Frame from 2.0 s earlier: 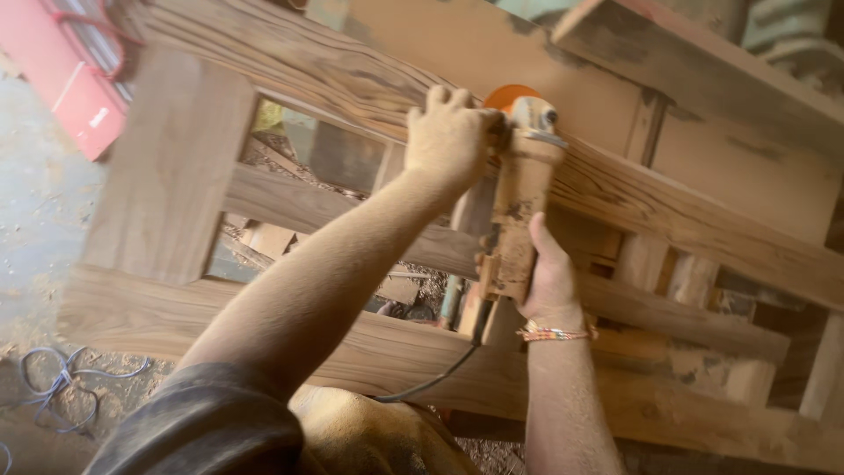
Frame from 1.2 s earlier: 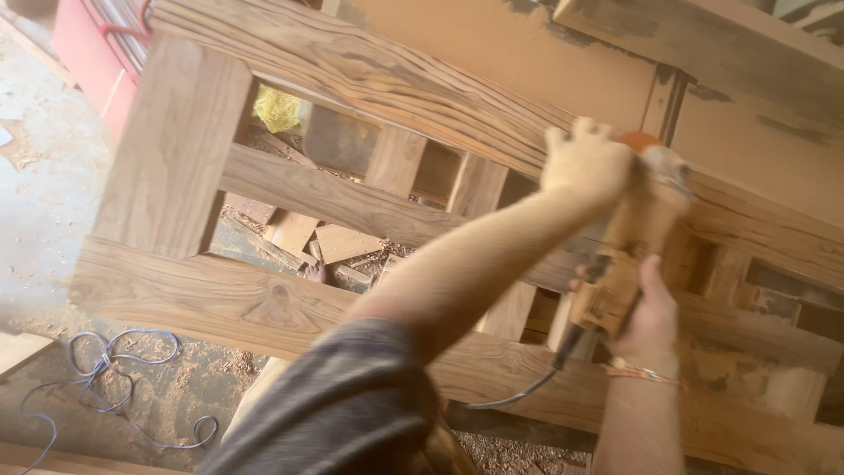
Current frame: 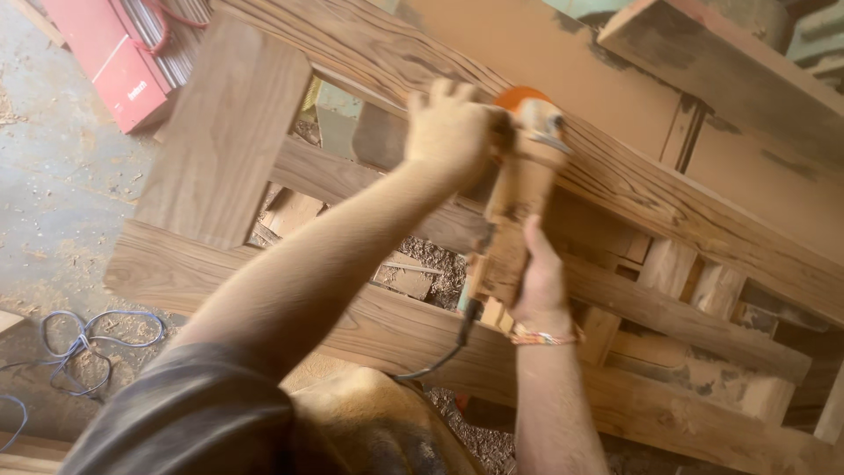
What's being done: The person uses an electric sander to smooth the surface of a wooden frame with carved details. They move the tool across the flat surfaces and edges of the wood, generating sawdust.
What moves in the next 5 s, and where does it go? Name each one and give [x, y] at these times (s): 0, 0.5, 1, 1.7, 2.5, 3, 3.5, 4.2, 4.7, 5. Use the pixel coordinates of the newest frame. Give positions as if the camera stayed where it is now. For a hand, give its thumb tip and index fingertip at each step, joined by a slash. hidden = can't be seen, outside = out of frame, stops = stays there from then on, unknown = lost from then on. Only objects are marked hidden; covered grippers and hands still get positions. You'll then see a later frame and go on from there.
electric sander with orange disc: [521, 195] [660, 272] [464, 178] [279, 157] [262, 214] [250, 75] [324, 96] [656, 232] [669, 254] [561, 198]
left hand: [499, 148]/[505, 133] [639, 225]/[639, 210] [432, 135]/[432, 119] [210, 124]/[212, 117] [184, 209]/[185, 199] [179, 21]/[181, 13] [275, 32]/[276, 30] [644, 189]/[639, 163] [662, 216]/[661, 198] [520, 149]/[521, 115]
right hand: [537, 216]/[492, 217] [682, 298]/[628, 284] [485, 190]/[450, 197] [303, 169]/[293, 197] [288, 227]/[286, 243] [258, 81]/[244, 107] [331, 104]/[304, 126] [684, 251]/[631, 249] [697, 271]/[645, 265] [571, 227]/[534, 224]

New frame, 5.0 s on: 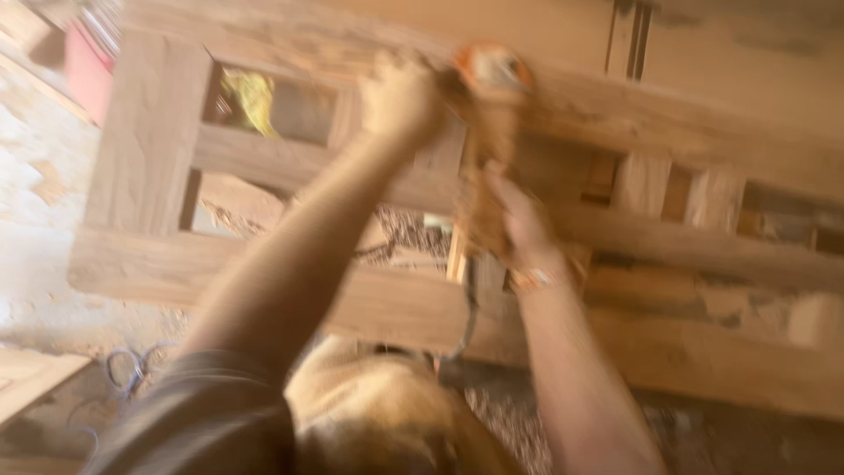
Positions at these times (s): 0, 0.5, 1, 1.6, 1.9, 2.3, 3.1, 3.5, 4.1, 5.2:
electric sander with orange disc: [491, 142] [464, 163] outside outside outside [694, 215] [567, 165] [670, 217] [765, 231] [599, 135]
left hand: [438, 103]/[431, 68] [369, 315]/[387, 276] [540, 419]/[510, 383] outside [668, 429]/[654, 396] [567, 187]/[563, 129] [511, 114]/[521, 100] [618, 154]/[637, 149] [731, 176]/[740, 150] [537, 83]/[543, 69]
right hand: [500, 168]/[466, 176] [460, 224]/[450, 193] outside/[811, 379] outside outside [687, 263]/[652, 238] [594, 190]/[551, 192] [691, 240]/[641, 244] [777, 251]/[731, 248] [630, 158]/[582, 169]

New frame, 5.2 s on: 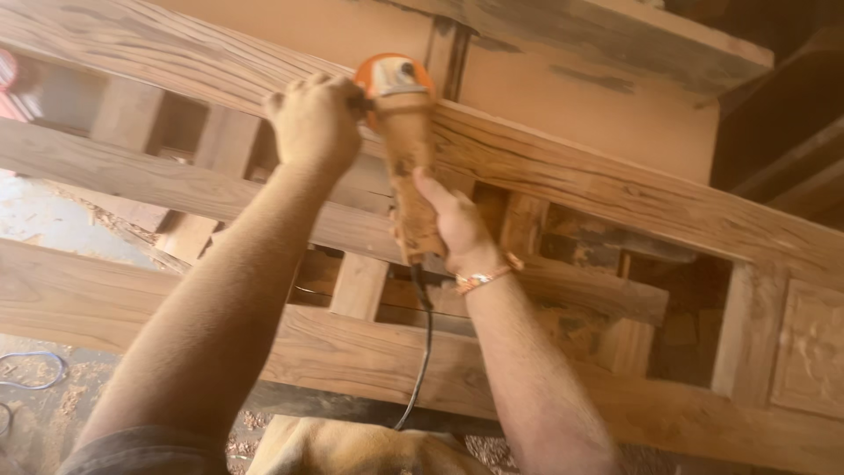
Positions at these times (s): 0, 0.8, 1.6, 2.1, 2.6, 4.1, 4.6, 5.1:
electric sander with orange disc: [407, 156] [676, 243] [537, 214] [437, 193] [617, 261] [357, 161] [356, 170] [562, 232]
left hand: [350, 111]/[358, 99] [650, 194]/[649, 175] [481, 172]/[492, 157] [386, 149]/[387, 147] [577, 228]/[585, 198] [309, 121]/[307, 110] [304, 130]/[307, 124] [522, 199]/[530, 170]
right hand: [421, 174]/[395, 186] [696, 262]/[652, 254] [552, 236]/[518, 245] [454, 217]/[430, 215] [631, 289]/[590, 289] [365, 175]/[349, 193] [368, 189]/[348, 204] [578, 256]/[545, 259]

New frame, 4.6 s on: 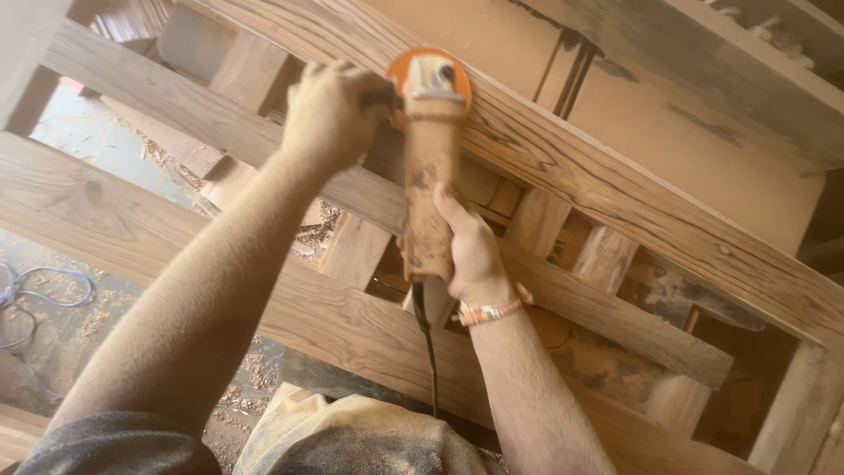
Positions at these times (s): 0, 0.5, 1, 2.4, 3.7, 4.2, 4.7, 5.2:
electric sander with orange disc: [430, 161] [632, 276] [573, 239] [707, 267] [622, 297] [630, 306] [775, 385] [812, 416]
left hand: [384, 105]/[388, 99] [597, 230]/[613, 200] [524, 183]/[537, 161] [680, 196]/[685, 192] [602, 237]/[599, 244] [601, 242]/[598, 236] [754, 321]/[757, 311] [807, 381]/[818, 349]
right hand: [442, 188]/[412, 195] [645, 307]/[603, 298] [583, 267]/[549, 262] [734, 299]/[670, 288] [630, 334]/[582, 330] [656, 346]/[598, 328] [797, 425]/[728, 402] [826, 443]/[768, 424]

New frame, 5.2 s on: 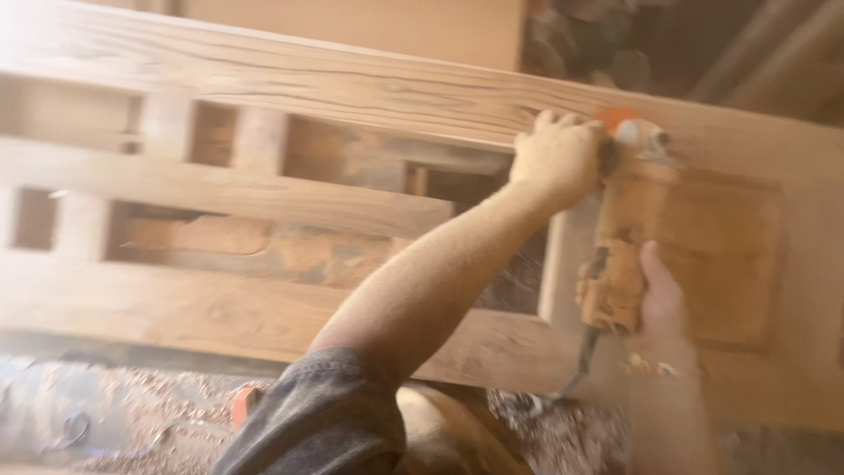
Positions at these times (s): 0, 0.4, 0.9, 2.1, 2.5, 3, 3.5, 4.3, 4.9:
electric sander with orange disc: [625, 220] [593, 270] [329, 331] [473, 310] [627, 357] [355, 294] [166, 257] [548, 350] [377, 294]
left hand: [596, 180]/[603, 144] [529, 241]/[534, 198] [238, 329]/[243, 297] [417, 264]/[427, 248] [574, 313]/[581, 287] [286, 264]/[298, 254] [103, 244]/[103, 223] [490, 315]/[501, 281] [316, 269]/[322, 239]
right hand: [653, 247]/[605, 249] [595, 336]/[590, 323] [362, 386]/[362, 339] [494, 350]/[468, 342] [669, 394]/[614, 382] [386, 328]/[366, 328] [177, 284]/[185, 279] [585, 390]/[540, 378] [416, 322]/[391, 328]

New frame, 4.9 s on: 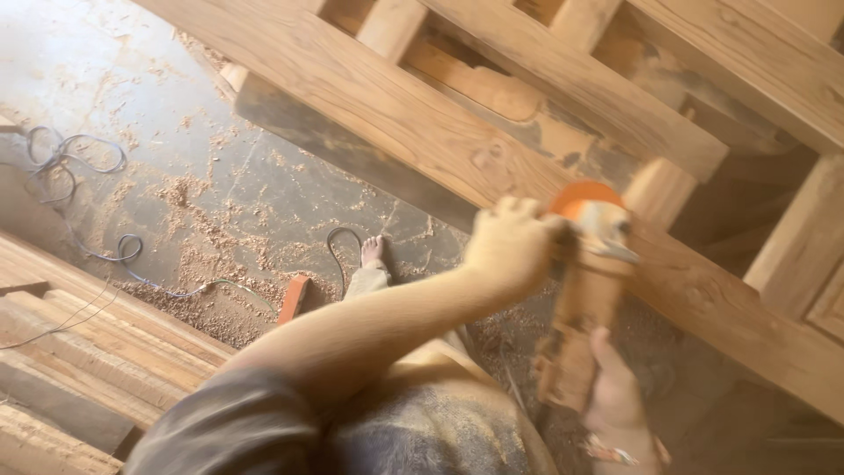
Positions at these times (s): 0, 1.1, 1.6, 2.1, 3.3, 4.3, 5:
electric sander with orange disc: [585, 297] [439, 222] [555, 280] [313, 148] [637, 352] [400, 188] [598, 384]
left hand: [549, 255]/[559, 230] [377, 181]/[394, 163] [524, 246]/[523, 222] [258, 104]/[265, 105] [633, 309]/[638, 288] [357, 139]/[360, 122] [592, 341]/[595, 323]
right hand: [603, 332]/[558, 324] [464, 267]/[434, 277] [576, 318]/[534, 313] [320, 171]/[300, 186] [651, 384]/[610, 362] [404, 221]/[381, 222] [601, 418]/[557, 398]

